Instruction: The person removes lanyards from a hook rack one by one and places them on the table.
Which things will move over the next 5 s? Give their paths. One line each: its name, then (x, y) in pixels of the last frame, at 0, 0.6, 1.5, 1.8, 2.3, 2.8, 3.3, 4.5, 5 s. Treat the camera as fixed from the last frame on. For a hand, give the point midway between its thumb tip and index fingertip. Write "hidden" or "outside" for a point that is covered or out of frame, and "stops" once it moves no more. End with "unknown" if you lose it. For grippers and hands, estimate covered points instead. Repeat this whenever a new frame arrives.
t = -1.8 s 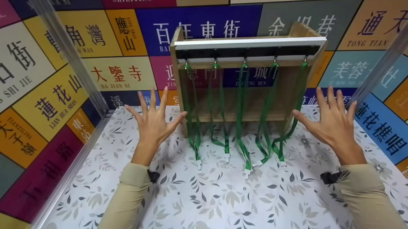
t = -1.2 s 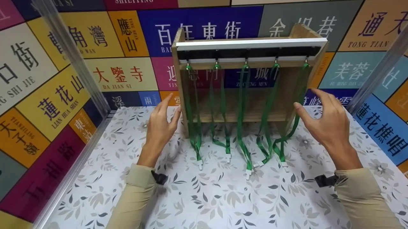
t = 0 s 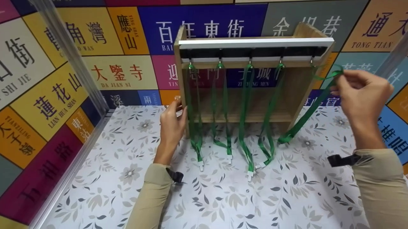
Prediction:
green lanyard: (312, 108) (326, 100) (325, 130) (316, 134) (310, 138) (316, 135) stops
green lanyard: (268, 119) (268, 119) (268, 119) (268, 119) (268, 119) (268, 119) (268, 119) (307, 127) (333, 146)
right hand: (343, 69) (350, 68) (347, 110) (324, 121) (312, 133) (314, 117) (277, 102) (332, 100) (366, 121)

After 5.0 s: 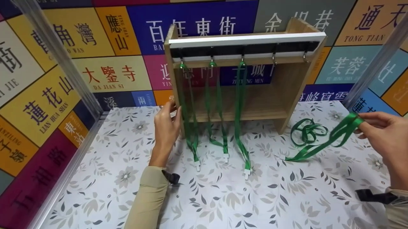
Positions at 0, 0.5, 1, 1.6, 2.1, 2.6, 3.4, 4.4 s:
green lanyard: (328, 141) (348, 145) (317, 156) (308, 163) (307, 168) (308, 165) (325, 153) (325, 153)
green lanyard: (238, 118) (238, 118) (238, 118) (238, 118) (238, 118) (238, 118) (238, 118) (257, 98)
right hand: (361, 115) (372, 121) (324, 145) (312, 156) (315, 157) (316, 151) (250, 108) (265, 82)

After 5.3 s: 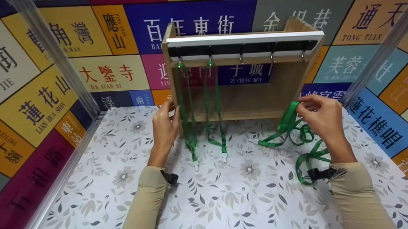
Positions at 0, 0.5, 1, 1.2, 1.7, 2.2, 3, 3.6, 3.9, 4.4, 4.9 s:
green lanyard: (285, 126) (272, 132) (258, 140) (253, 143) (247, 148) (252, 132) (260, 133) stops
green lanyard: (214, 111) (214, 111) (214, 111) (214, 111) (214, 111) (214, 111) (214, 111) (214, 111) (214, 111) (209, 104) (215, 98)
right hand: (301, 100) (280, 111) (261, 126) (258, 128) (249, 134) (264, 126) (279, 128) (252, 113) (226, 105) (208, 100) (221, 86)

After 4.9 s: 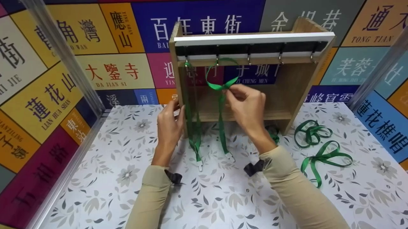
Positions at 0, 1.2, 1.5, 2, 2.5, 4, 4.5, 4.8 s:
green lanyard: (221, 99) (283, 134) (304, 138) (276, 150) (267, 159) (251, 161) stops
right hand: (228, 86) (301, 109) (321, 113) (278, 133) (267, 146) (264, 132) (222, 124) (204, 106)

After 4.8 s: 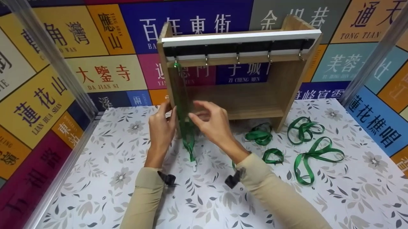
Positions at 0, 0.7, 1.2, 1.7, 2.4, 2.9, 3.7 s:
green lanyard: (184, 115) (182, 112) (200, 109) (212, 117) (219, 136) (207, 145) (204, 151)
right hand: (195, 106) (184, 94) (205, 74) (217, 94) (227, 116) (211, 133) (203, 145)

